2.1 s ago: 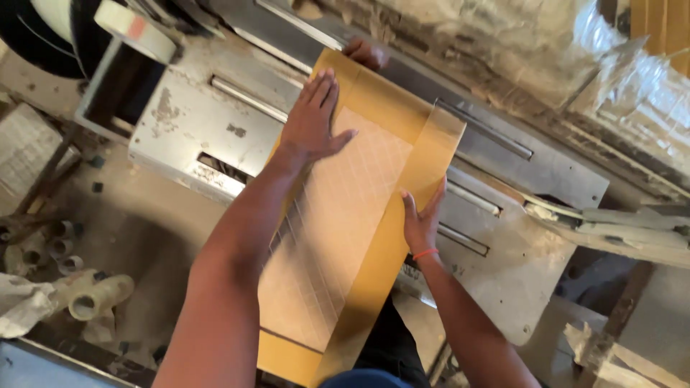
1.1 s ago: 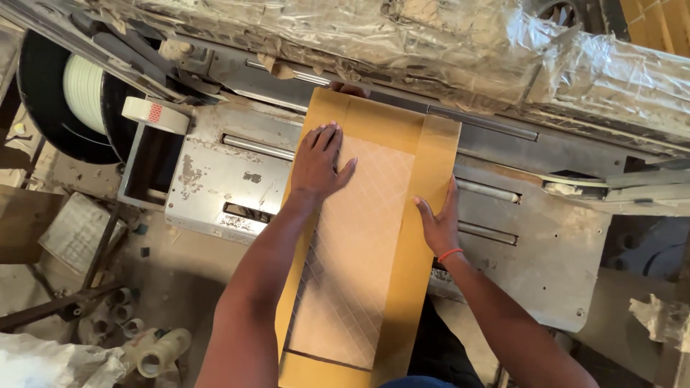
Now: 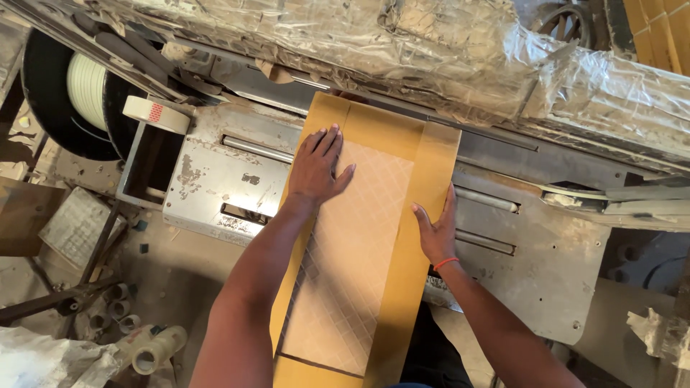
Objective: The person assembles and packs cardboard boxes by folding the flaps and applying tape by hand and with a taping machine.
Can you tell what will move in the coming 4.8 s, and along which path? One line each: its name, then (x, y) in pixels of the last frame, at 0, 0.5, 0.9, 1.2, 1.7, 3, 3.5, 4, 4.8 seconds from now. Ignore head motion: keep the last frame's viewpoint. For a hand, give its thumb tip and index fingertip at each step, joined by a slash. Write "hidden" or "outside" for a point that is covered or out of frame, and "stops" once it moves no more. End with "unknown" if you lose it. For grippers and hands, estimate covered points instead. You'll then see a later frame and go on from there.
yellow cardboard box of tiles: (354, 250) (352, 251) (353, 251) (350, 261) (351, 253) (364, 164) (349, 176) (307, 206) hidden
left hand: (351, 166)/(338, 133) (351, 168)/(339, 135) (350, 168)/(339, 139) (320, 185)/(293, 163) (253, 347)/(258, 339) (326, 255)/(306, 197) (324, 227)/(308, 202) outside outside
right hand: (414, 206)/(447, 181) (414, 207)/(448, 182) (413, 204)/(445, 178) (412, 202)/(442, 176) (397, 281)/(427, 256) (387, 271)/(416, 219) (399, 247)/(402, 192) (312, 279)/(308, 250) outside

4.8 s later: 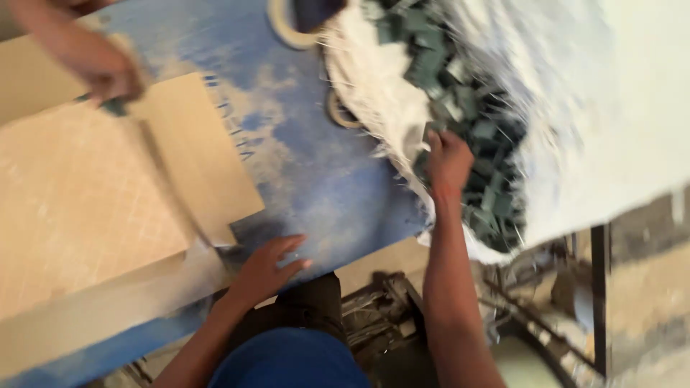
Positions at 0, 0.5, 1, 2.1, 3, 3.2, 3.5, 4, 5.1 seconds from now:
yellow cardboard box of tiles: (92, 205) (92, 205) (92, 205) (62, 165) (12, 198) (14, 182) (5, 189) (51, 182) (163, 312)
dark green corner protector: hidden (172, 271) outside outside hidden hidden hidden hidden hidden
dark green corner protector: (433, 133) (186, 306) (184, 365) (255, 180) hidden hidden hidden hidden hidden
left hand: (305, 261)/(302, 238) (141, 283)/(164, 262) outside outside outside outside outside outside outside/(17, 166)
right hand: (426, 136)/(430, 144) (191, 311)/(188, 301) (190, 366)/(182, 356) (253, 174)/(271, 182) (173, 239)/(154, 223) (188, 224)/(185, 213) (206, 242)/(177, 231) (180, 212)/(192, 177) (225, 387)/(265, 345)

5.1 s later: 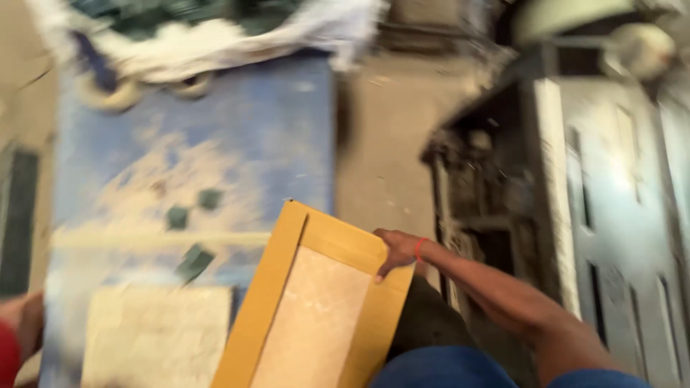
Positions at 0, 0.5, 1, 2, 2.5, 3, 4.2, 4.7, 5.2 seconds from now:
yellow cardboard box of tiles: (313, 321) (510, 228) (585, 226) (614, 218) (612, 221) (603, 227) (657, 217) outside outside
left hand: (131, 362)/(139, 355) (349, 227)/(346, 228) (480, 191)/(485, 160) (587, 264)/(587, 193) (587, 267)/(587, 195) (582, 267)/(581, 200) (558, 192)/(505, 185) (484, 209)/(455, 204) (354, 221)/(337, 220)
right hand: (378, 281)/(372, 241) (612, 256)/(614, 232) (646, 262)/outside outside unknown

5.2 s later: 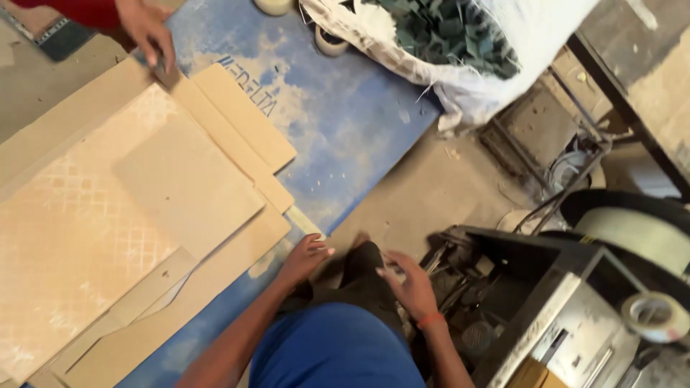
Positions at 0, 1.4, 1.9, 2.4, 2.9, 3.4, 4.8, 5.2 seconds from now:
yellow cardboard box of tiles: (124, 221) (124, 221) (124, 221) (124, 221) (124, 221) (124, 221) (107, 211) (107, 214)
dark green corner protector: hidden hidden (227, 250) (91, 321) (60, 333) (52, 336) hidden hidden
dark green corner protector: hidden outside (368, 120) (371, 231) (288, 260) (275, 157) hidden hidden
left hand: (331, 252)/(319, 237) (288, 196)/(282, 194) (204, 246)/(216, 228) (77, 323)/(88, 320) (59, 336)/(60, 330) (52, 339)/(54, 336) (87, 290)/(53, 327) (101, 292)/(33, 324)
right hand: (384, 272)/(390, 254) outside unknown

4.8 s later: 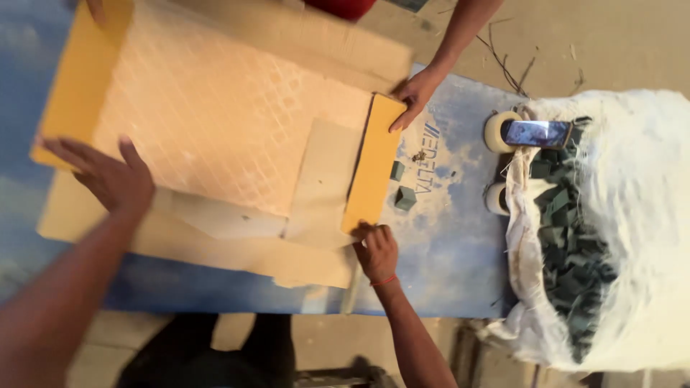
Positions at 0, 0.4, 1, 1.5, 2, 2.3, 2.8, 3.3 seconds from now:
yellow cardboard box of tiles: (226, 124) (230, 130) (263, 132) (233, 139) (260, 334) outside outside outside
left hand: (127, 151)/(63, 147) (143, 174)/(62, 136) (117, 166)/(102, 102) (100, 24)/(101, 44) (423, 120)/(405, 119) (307, 288)/(308, 274) outside outside
right hand: (360, 239)/(362, 232) (346, 260)/(342, 249) (361, 216)/(377, 211) (350, 221)/(365, 207) outside outside outside outside

